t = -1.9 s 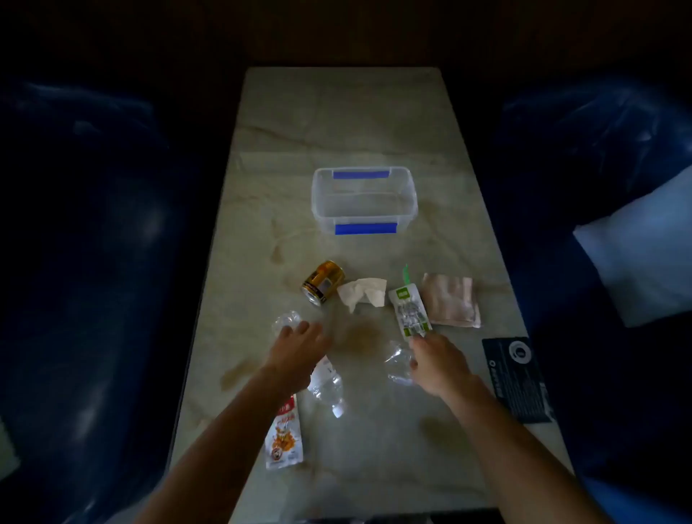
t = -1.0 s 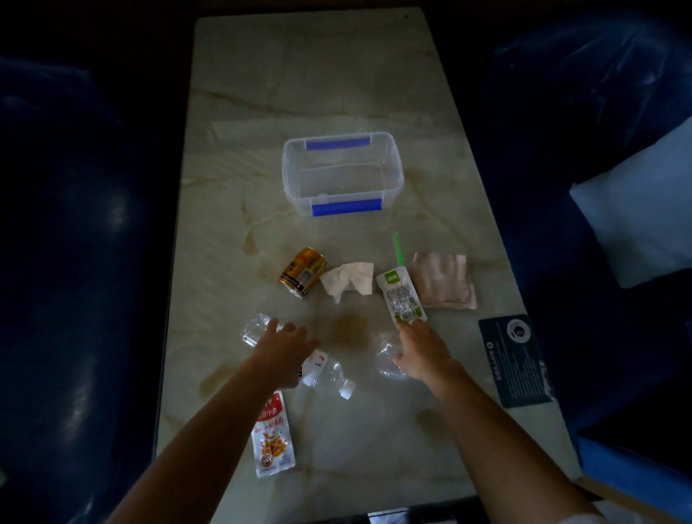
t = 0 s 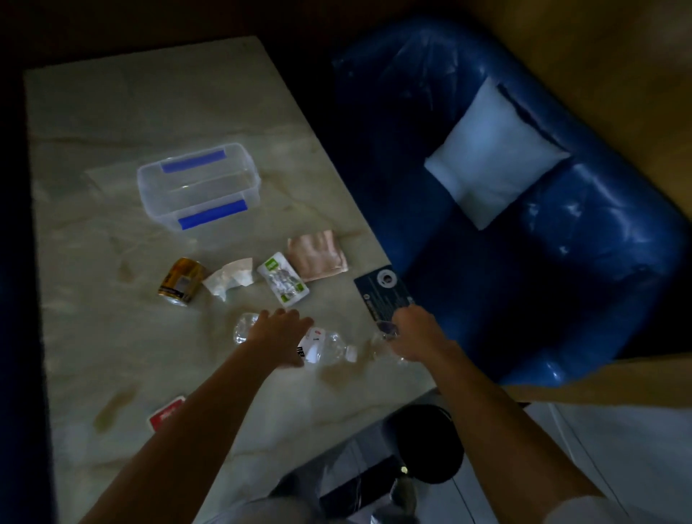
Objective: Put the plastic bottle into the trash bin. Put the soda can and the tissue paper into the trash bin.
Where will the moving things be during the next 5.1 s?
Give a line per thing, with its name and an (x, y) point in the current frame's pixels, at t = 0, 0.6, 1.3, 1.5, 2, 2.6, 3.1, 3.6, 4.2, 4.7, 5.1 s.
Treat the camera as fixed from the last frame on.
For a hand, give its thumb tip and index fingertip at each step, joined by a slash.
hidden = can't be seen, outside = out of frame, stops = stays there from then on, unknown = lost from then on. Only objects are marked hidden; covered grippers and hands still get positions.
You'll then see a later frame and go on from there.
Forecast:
clear plastic bottle: (294, 339) (449, 402) (469, 443) (450, 444) (430, 436) hidden hidden hidden hidden hidden hidden
clear plastic cup: (387, 342) (525, 409) (535, 449) (511, 442) (467, 448) (452, 450) hidden hidden hidden hidden hidden
left hand: (305, 361)/(311, 317) (464, 429)/(460, 379) (479, 461)/(473, 422) (460, 463)/(454, 430) (436, 452)/(425, 428) (429, 440)/(425, 422) (422, 444)/(420, 426) (435, 461)/(426, 449) (462, 473)/(445, 457) (355, 507)/(339, 485) outside/(221, 498)
right hand: (388, 336)/(398, 326) (527, 408)/(531, 395) (539, 451)/(540, 435) (516, 444)/(518, 430) (466, 450)/(472, 438) (451, 450)/(457, 439) (430, 445)/(435, 428) (444, 468)/(446, 467) (479, 472)/(498, 472) (414, 484)/(440, 486) (348, 476)/(364, 472)

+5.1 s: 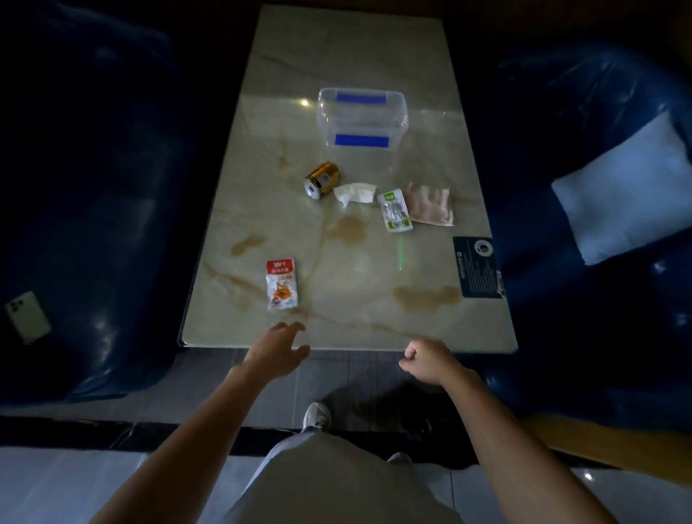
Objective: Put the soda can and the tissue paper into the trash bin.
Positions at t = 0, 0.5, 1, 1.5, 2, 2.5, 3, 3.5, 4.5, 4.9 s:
gold soda can: (322, 179) (322, 179) (322, 179) (322, 179) (326, 179) (326, 187) (331, 183) (386, 205) (546, 410) (532, 432)
white tissue paper: (355, 193) (355, 193) (355, 193) (355, 193) (350, 192) (346, 202) (365, 192) (425, 218) (590, 447) (579, 483)
left hand: (308, 347)/(303, 329) (306, 341)/(301, 330) (322, 308)/(313, 302) (328, 209)/(319, 204) (333, 169)/(327, 161) (332, 187)/(324, 168) (336, 183)/(333, 164) (392, 211)/(390, 188) (563, 447)/(572, 398) (542, 463)/(557, 425)
right hand: (401, 363)/(413, 369) (390, 345)/(399, 349) (391, 319)/(407, 322) (391, 221)/(406, 215) (358, 184)/(360, 181) (352, 193)/(350, 181) (363, 187)/(366, 184) (429, 206)/(431, 210) (609, 439)/(608, 440) (600, 476)/(597, 480)

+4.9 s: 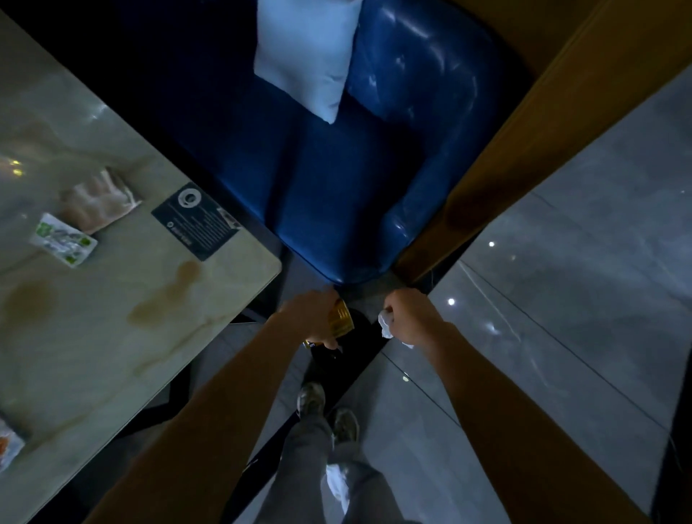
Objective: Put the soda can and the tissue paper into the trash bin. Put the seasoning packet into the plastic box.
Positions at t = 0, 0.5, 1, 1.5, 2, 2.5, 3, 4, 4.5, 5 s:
gold soda can: (331, 323) (324, 336) (335, 346) hidden hidden hidden hidden hidden hidden hidden
white tissue paper: (387, 324) (358, 341) (355, 351) (356, 346) (339, 343) hidden hidden hidden hidden hidden
red and white seasoning packet: (8, 443) (8, 443) (8, 443) (8, 443) (8, 443) (8, 443) (8, 443) (8, 443) (8, 443) outside
left hand: (337, 350)/(337, 302) (319, 353)/(327, 319) (330, 358)/(336, 333) (341, 355)/(343, 342) (333, 353)/(335, 343) (328, 362)/(321, 348) (289, 398)/(276, 380) (40, 508)/(35, 485) (8, 458)/(4, 447) outside
right hand: (385, 311)/(390, 313) (360, 333)/(364, 333) (357, 349)/(360, 352) (355, 340)/(359, 344) (344, 347)/(344, 339) (349, 362)/(348, 352) (339, 392)/(340, 371) (134, 437)/(160, 416) (91, 380)/(115, 362) (42, 268)/(58, 266)

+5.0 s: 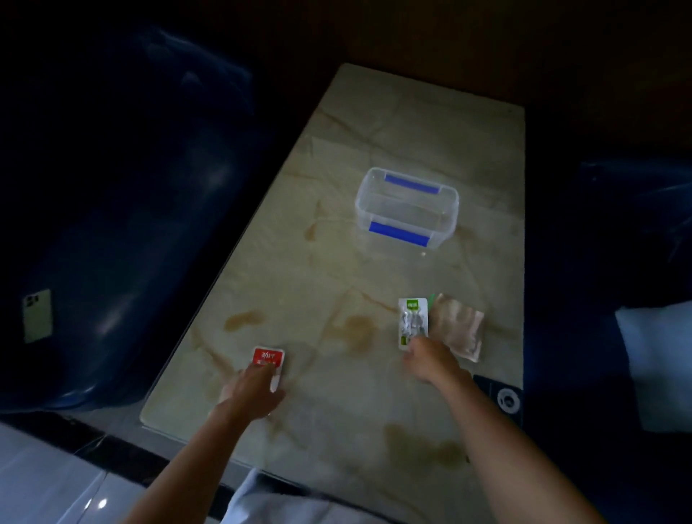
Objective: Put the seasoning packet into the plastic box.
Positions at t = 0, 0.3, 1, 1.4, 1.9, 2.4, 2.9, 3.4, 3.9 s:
red and white seasoning packet: (265, 372) (267, 377) (268, 377) (292, 356) (333, 288) (360, 243) (392, 207) (392, 205) (391, 211)
green and white seasoning packet: (413, 322) (412, 320) (412, 324) (410, 323) (413, 304) (419, 256) (430, 213) (421, 213) (419, 221)
left hand: (283, 393)/(274, 374) (280, 382)/(259, 353) (274, 370)/(258, 359) (298, 347)/(293, 346) (335, 282)/(335, 282) (365, 232)/(361, 230) (395, 195)/(394, 193) (398, 192)/(394, 194) (398, 198)/(392, 200)
right hand: (407, 357)/(411, 363) (409, 324)/(417, 319) (407, 323)/(433, 305) (408, 324)/(412, 324) (414, 305)/(413, 305) (420, 253)/(418, 254) (436, 211)/(435, 213) (423, 205)/(423, 209) (423, 217)/(425, 216)

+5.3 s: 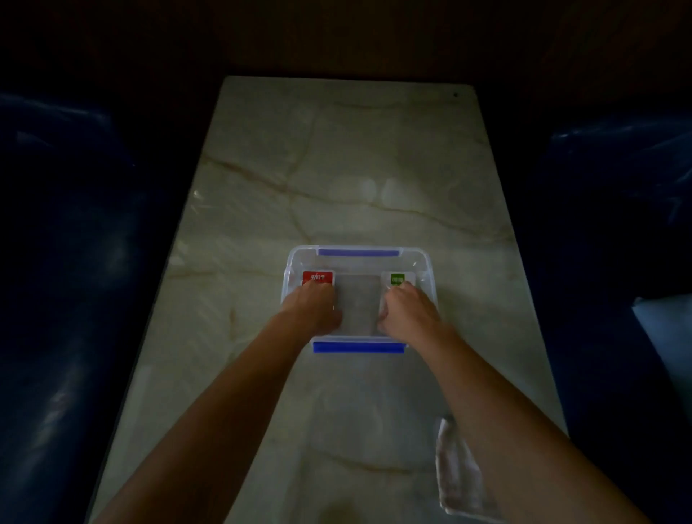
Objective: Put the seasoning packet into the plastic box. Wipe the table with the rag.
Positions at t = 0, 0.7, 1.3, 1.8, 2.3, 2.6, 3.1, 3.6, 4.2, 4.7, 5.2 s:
pinkish-brown rag: (467, 473) (467, 473) (467, 473) (475, 463) outside outside outside outside outside outside outside
left hand: (338, 312)/(332, 303) (327, 414)/(307, 407) outside outside outside outside outside outside outside outside outside
right hand: (383, 318)/(387, 312) (389, 430)/(396, 430) outside (483, 505)/(482, 499) outside outside outside outside outside outside outside

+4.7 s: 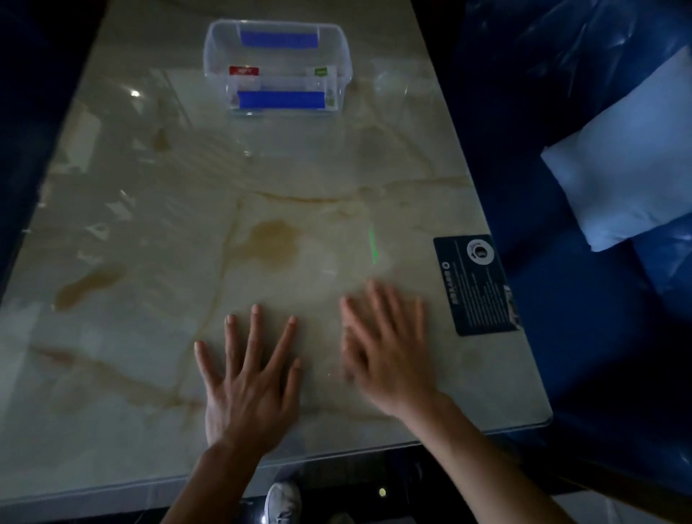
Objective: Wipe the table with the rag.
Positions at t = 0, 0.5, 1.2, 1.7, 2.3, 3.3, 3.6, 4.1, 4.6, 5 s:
pinkish-brown rag: (383, 340) (408, 311) (302, 235) (339, 195) (293, 202) (301, 189) (279, 169) (202, 154) (180, 165) (109, 216)
left hand: (298, 362)/(288, 318) (261, 332)/(243, 288) (260, 323)/(230, 287) (263, 319)/(218, 282) (249, 327)/(191, 301) (193, 278)/(191, 261) (174, 275)/(190, 236) unknown
right hand: (352, 338)/(352, 298) (376, 311)/(385, 271) (268, 241)/(277, 208) (306, 194)/(320, 170) (260, 213)/(263, 182) (268, 187)/(276, 176) (244, 161)/(261, 160) (169, 152)/(177, 127) (162, 181)/(138, 157) (95, 230)/(54, 211)

